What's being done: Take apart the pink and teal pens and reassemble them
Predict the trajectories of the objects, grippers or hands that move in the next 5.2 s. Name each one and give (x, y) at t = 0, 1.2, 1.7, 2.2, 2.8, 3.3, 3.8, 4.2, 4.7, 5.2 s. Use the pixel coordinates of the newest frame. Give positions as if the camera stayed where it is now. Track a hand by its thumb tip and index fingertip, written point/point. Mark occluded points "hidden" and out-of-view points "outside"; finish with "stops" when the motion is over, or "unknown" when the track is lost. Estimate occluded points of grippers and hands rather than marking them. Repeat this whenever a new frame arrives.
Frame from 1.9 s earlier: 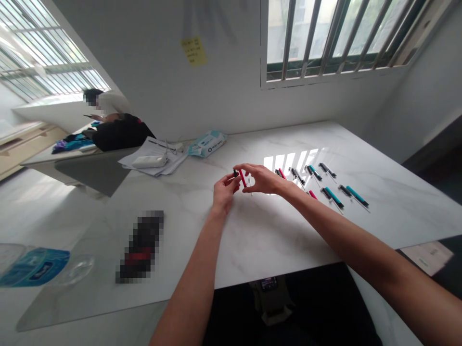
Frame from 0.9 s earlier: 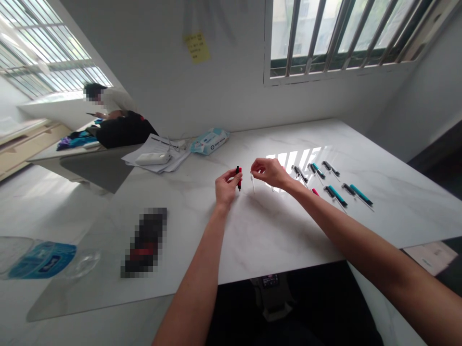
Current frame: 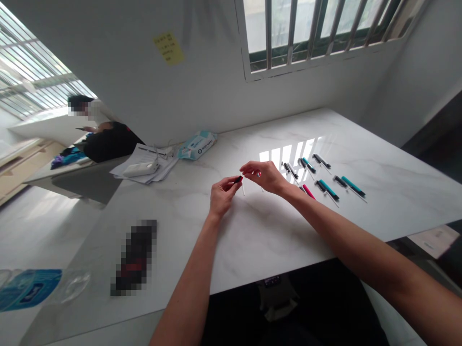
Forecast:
pink pen barrel: (239, 183) (215, 178) (209, 180) (218, 178) (210, 179) (210, 176) (232, 183) (233, 183) (238, 183) (243, 183)
black pen grip section: (238, 179) (212, 176) (204, 178) (214, 176) (202, 174) (207, 176) (234, 180) (235, 181) (240, 181) (249, 172)
thin pen refill: (243, 189) hidden (249, 164) (226, 160) (204, 166) (225, 170) (246, 174) (246, 174) (248, 175) (253, 179)
small metal spring: hidden (218, 188) (218, 188) (218, 188) (218, 188) (225, 184) (260, 165) (257, 164) hidden hidden
left hand: (244, 182)/(241, 177) (218, 176)/(214, 173) (212, 176)/(207, 174) (222, 177)/(218, 173) (212, 175)/(207, 172) (213, 176)/(211, 172) (238, 182)/(241, 178) (240, 182)/(241, 178) (245, 183)/(245, 178) (249, 185)/(248, 181)
right hand: (246, 175)/(240, 174) (242, 174)/(236, 175) (244, 169)/(241, 170) (224, 163)/(224, 165) (224, 172)/(219, 170) (232, 184)/(229, 187) (260, 164)/(262, 160) (258, 166)/(257, 156) (253, 172)/(252, 162) (252, 172)/(251, 168)

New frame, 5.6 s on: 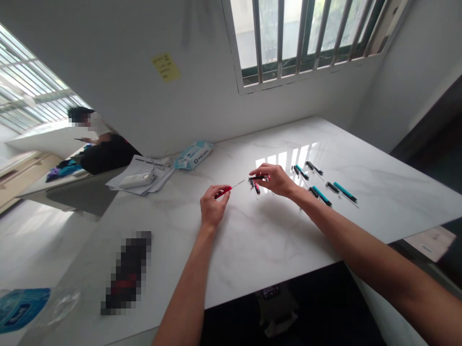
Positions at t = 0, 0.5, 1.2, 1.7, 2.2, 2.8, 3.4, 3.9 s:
pink pen barrel: (223, 191) (227, 193) (238, 195) stops
black pen grip section: (257, 178) (254, 181) (250, 190) stops
left hand: (230, 191)/(231, 188) (234, 193)/(236, 190) (243, 196)/(248, 192) stops
right hand: (256, 179)/(250, 176) (254, 184)/(247, 180) (247, 191)/(247, 189) (252, 190)/(252, 188) stops

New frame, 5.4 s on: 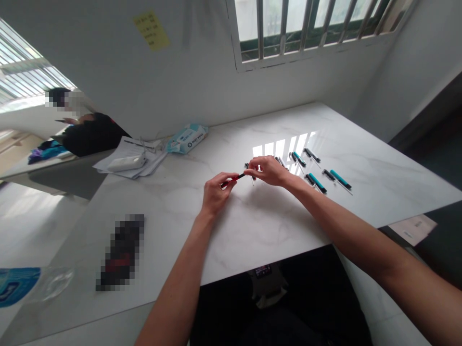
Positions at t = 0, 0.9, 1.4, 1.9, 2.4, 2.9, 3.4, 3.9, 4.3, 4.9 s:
pink pen barrel: (232, 179) (222, 183) (221, 169) (205, 173) (195, 176) (191, 174) (190, 180) stops
black pen grip section: (242, 175) (237, 178) (232, 173) (210, 182) (194, 189) stops
black pen grip section: hidden hidden hidden hidden (245, 168) (245, 168) (246, 167) (225, 171) (223, 173) (228, 174)
left hand: (236, 181)/(240, 175) (207, 166)/(213, 157) (220, 167)/(220, 174) unknown
right hand: (244, 171)/(252, 176) (240, 177)/(243, 176) (238, 175)/(241, 176) (244, 167)/(238, 160) (253, 173)/(242, 157) (251, 171)/(240, 153) (249, 173)/(239, 157) (231, 180)/(217, 165) (244, 163)/(239, 160) (235, 168)/(236, 164)

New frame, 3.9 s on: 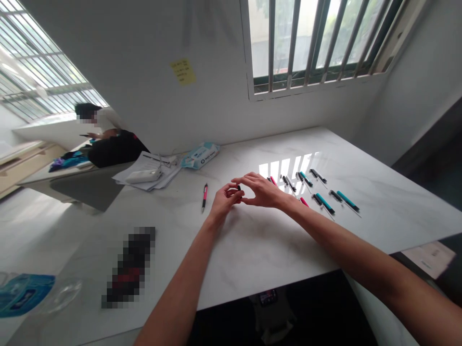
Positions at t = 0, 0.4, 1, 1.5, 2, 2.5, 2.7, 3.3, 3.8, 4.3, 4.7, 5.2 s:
pink pen barrel: (262, 188) (262, 188) (262, 188) hidden hidden hidden hidden (262, 189) (246, 199) (244, 194) (241, 196) (242, 198)
black pen grip section: (238, 187) (236, 189) (241, 190) (243, 192) (247, 194) (247, 194) (245, 192) (235, 185) (241, 187) (237, 186) (241, 188) (244, 191)
left hand: (245, 190)/(239, 188) (242, 192)/(240, 189) (246, 193)/(244, 190) (249, 195)/(248, 192) (252, 196)/(251, 193) (252, 196)/(251, 193) (251, 194)/(248, 190) (243, 185)/(240, 186) (247, 189)/(246, 189) (246, 187)/(244, 184) (250, 190)/(247, 187) (253, 194)/(250, 190)
right hand: (243, 196)/(231, 182) (254, 180)/(250, 177) (248, 185)/(248, 181) (250, 192)/(248, 188) (252, 191)/(254, 193) (253, 193)/(255, 195) (251, 191)/(254, 197) (266, 198)/(254, 177) (250, 207)/(236, 183) (257, 190)/(256, 189) (255, 185)/(255, 182) (253, 186)/(251, 183)

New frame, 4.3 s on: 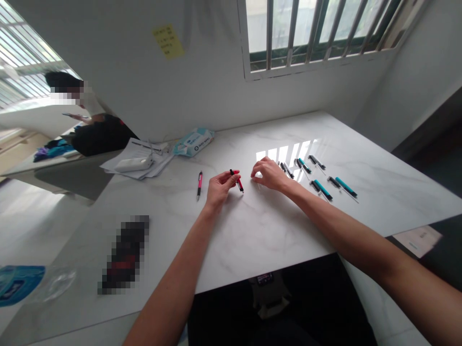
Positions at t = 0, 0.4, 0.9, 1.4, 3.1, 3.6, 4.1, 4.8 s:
black pen grip section: (232, 173) (236, 175) (240, 178) (241, 178) (233, 172) (232, 173) (233, 173) (229, 172)
left hand: (241, 175)/(239, 171) (245, 178)/(242, 175) (249, 181)/(246, 178) (248, 181)/(246, 179) (240, 175)/(239, 171) (239, 176)/(238, 172) (239, 176)/(238, 172) (236, 175)/(234, 172)

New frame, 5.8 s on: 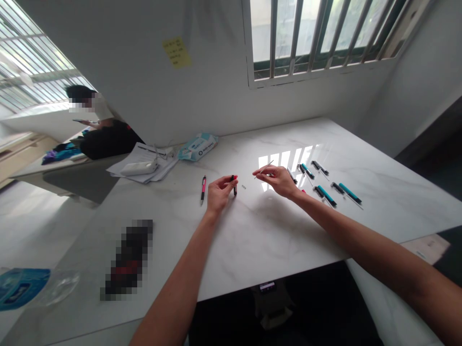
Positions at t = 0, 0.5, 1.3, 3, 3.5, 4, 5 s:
pink pen barrel: (235, 186) (236, 185) (225, 180) (230, 220) (227, 221) (226, 194) (239, 181)
black pen grip section: (232, 179) (232, 178) (218, 173) (223, 211) (220, 212) (219, 186) (242, 178)
thin pen refill: (263, 168) (244, 159) hidden (226, 193) (221, 191) (220, 171) (253, 171)
small metal spring: (244, 186) (244, 186) (244, 186) (244, 186) (101, 318) (210, 214) (269, 159)
left hand: (241, 179)/(237, 176) (241, 180)/(237, 177) (227, 174)/(223, 170) (238, 215)/(234, 204) (235, 216)/(230, 205) (231, 188)/(227, 180) (248, 180)/(247, 177)
right hand: (256, 175)/(255, 178) (237, 168)/(240, 167) (239, 194)/(237, 196) (156, 273)/(159, 276) (135, 301)/(147, 305) unknown

